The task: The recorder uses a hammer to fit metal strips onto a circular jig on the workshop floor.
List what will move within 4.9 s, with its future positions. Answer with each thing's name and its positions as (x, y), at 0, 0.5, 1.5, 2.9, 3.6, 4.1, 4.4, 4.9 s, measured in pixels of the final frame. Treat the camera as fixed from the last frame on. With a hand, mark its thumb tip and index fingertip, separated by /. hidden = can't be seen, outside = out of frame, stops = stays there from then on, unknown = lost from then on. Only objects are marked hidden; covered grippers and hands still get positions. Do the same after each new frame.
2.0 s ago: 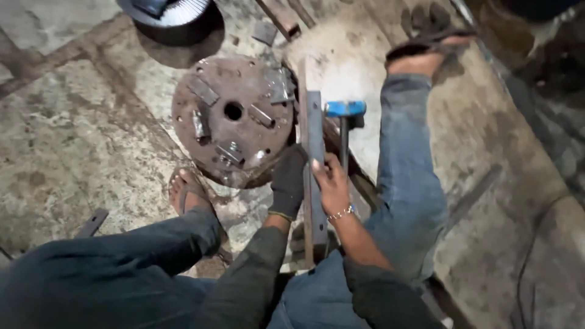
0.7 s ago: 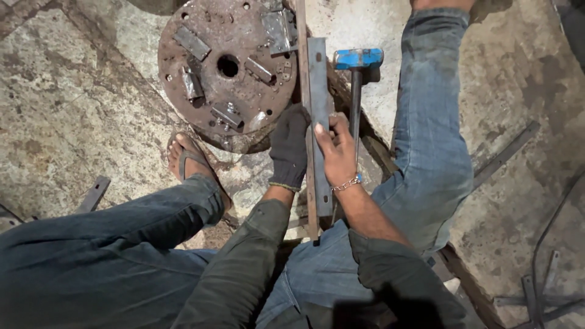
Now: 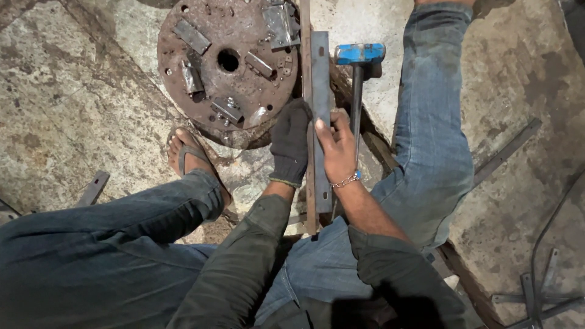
grey slotted metal strip: (322, 122) (338, 117) (316, 125) (320, 120) (314, 118) stops
right hand: (318, 124)/(319, 123) (341, 120)/(335, 111) (312, 131)/(319, 108) (319, 130)/(327, 109) (318, 130)/(320, 113) (322, 127)/(323, 114) (319, 128)/(320, 114) (317, 128)/(320, 111)

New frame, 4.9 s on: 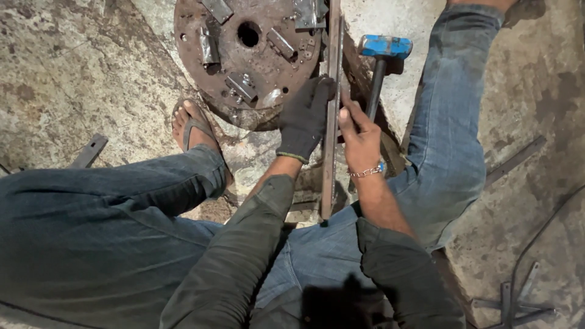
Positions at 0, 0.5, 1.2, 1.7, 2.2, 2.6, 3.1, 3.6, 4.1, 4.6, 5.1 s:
grey slotted metal strip: (337, 108) (341, 107) (340, 112) (340, 107) (347, 105) (373, 94) (336, 84) (353, 26) (375, 32) (373, 42) (358, 73)
long rusty metal bar: (331, 102) (334, 98) (333, 103) (333, 102) (332, 103) (310, 146) (321, 159) stops
blue-headed hammer: (378, 82) (378, 82) (378, 82) (378, 82) (378, 82) (378, 82) (378, 82) (380, 90) (408, 70) (390, 70) (397, 60)
left hand: (325, 85)/(327, 80) (327, 84)/(329, 79) (328, 87)/(331, 82) (326, 84)/(329, 81) (335, 93)/(330, 88) (317, 142)/(306, 139) (323, 97)/(314, 91) (339, 63)/(337, 68) (358, 63)/(355, 78) (355, 84)/(347, 90) (339, 107)/(342, 105)
right hand: (340, 114)/(345, 96) (343, 113)/(348, 95) (342, 114)/(347, 94) (341, 112)/(346, 93) (341, 116)/(355, 93) (370, 104)/(377, 87) (355, 83)/(358, 69) (365, 111)/(383, 110) (395, 87)/(394, 100) (383, 89)/(386, 100) (396, 71)/(395, 86)

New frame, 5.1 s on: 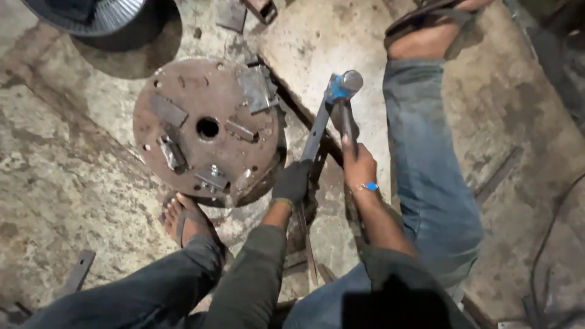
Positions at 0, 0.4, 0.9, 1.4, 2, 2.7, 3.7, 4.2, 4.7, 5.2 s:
grey slotted metal strip: (316, 133) (316, 138) (325, 127) (325, 135) (326, 100) (331, 82) (318, 121) (308, 139) (320, 145) (322, 140)
long rusty metal bar: (304, 228) (304, 228) (304, 228) (304, 228) (304, 228) (304, 228) (304, 228) (304, 228) (304, 228) (301, 215)
blue-headed hammer: (347, 121) (355, 116) (367, 120) (356, 117) (364, 114) (356, 115) (348, 118) (359, 120) (353, 127) (353, 127)
left hand: (307, 170)/(310, 165) (300, 167)/(312, 185) (313, 160)/(308, 169) (314, 167)/(309, 177) (307, 143)/(302, 146) (312, 121)/(303, 133) (304, 168)/(305, 167) (287, 184)/(307, 199) (305, 189)/(325, 206) (311, 212)/(297, 208)
right hand: (349, 137)/(353, 144) (354, 133)/(355, 150) (363, 142)/(363, 154) (355, 130)/(357, 140) (363, 136)/(355, 154) (350, 137)/(355, 147) (347, 135)/(348, 149) (350, 136)/(363, 139) (316, 144)/(317, 138) (323, 172)/(329, 155)

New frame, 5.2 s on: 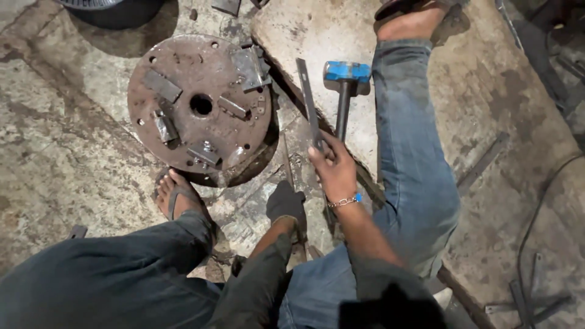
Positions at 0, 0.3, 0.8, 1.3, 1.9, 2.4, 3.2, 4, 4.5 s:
grey slotted metal strip: (312, 117) (322, 120) (311, 129) (310, 123) (311, 122) (311, 123) (312, 124) (309, 127) (314, 139)
long rusty metal bar: (294, 196) (297, 167) (305, 129) (304, 120) (305, 123) (304, 123) (305, 124) (302, 127) (287, 175)
left hand: (304, 194)/(291, 191) (300, 164)/(294, 155) (305, 127)/(301, 114) (301, 121)/(299, 110) (301, 115)/(297, 110) (300, 114)/(299, 110) (300, 114)/(299, 113) (296, 115)/(297, 114) (296, 168)/(286, 170)

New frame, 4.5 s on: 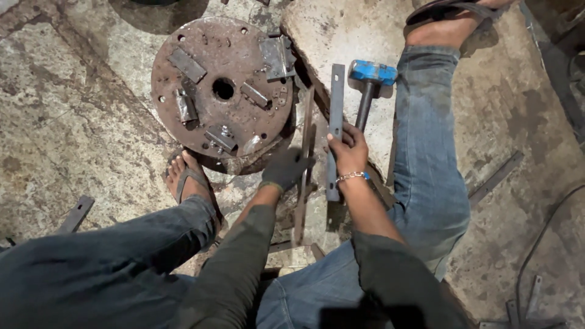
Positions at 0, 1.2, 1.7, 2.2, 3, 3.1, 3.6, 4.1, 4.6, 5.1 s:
grey slotted metal strip: (335, 132) (342, 83) (343, 91) (333, 106) (329, 113) (332, 108) (341, 97) (354, 91) (350, 83) (336, 100)
long rusty metal bar: (304, 164) (316, 195) stops
blue-headed hammer: (366, 105) (377, 99) (373, 86) (365, 81) (346, 106) (350, 107) (381, 107) (371, 110) (364, 112) (375, 99)
left hand: (314, 159)/(303, 159) (333, 112)/(329, 128) (333, 122)/(329, 136) (322, 141)/(321, 156) (321, 149)/(319, 146) (323, 142)/(321, 144) (316, 130)/(330, 144) (340, 132)/(349, 139) (337, 115)/(349, 129) (326, 136)/(330, 156)
right hand: (330, 137)/(340, 124) (372, 124)/(364, 137) (366, 115)/(357, 130) (360, 113)/(355, 125) (347, 130)/(339, 146) (347, 133)/(338, 149) (367, 130)/(372, 140) (358, 135)/(370, 138) (363, 137)/(362, 139) (365, 127)/(360, 139)

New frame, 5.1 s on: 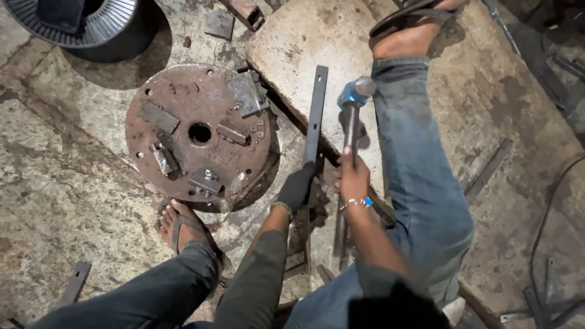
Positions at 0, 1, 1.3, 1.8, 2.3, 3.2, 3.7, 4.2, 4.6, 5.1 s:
grey slotted metal strip: (314, 126) (319, 139) (319, 138) (314, 127) (324, 130) (309, 124) (313, 126) (296, 122) (312, 96) (321, 84)
blue-headed hammer: (351, 128) (366, 127) (360, 134) (355, 136) (355, 136) (355, 136) (351, 135) (345, 129) (354, 119) (354, 91)
left hand: (310, 164)/(318, 183) (310, 180)/(317, 200) (300, 169)/(317, 191) (305, 150)/(324, 169) (311, 147)/(334, 159) (297, 152)/(313, 177) (302, 142)/(324, 168) (299, 155)/(302, 164) (308, 131)/(309, 137) (314, 136)/(315, 140)
right hand: (348, 150)/(346, 160) (354, 142)/(354, 154) (350, 146)/(365, 151) (337, 143)/(345, 130) (335, 151)/(324, 127) (334, 141)/(339, 132) (334, 141)/(344, 134) (338, 161)/(351, 153) (343, 148)/(350, 155) (346, 130)/(341, 140)

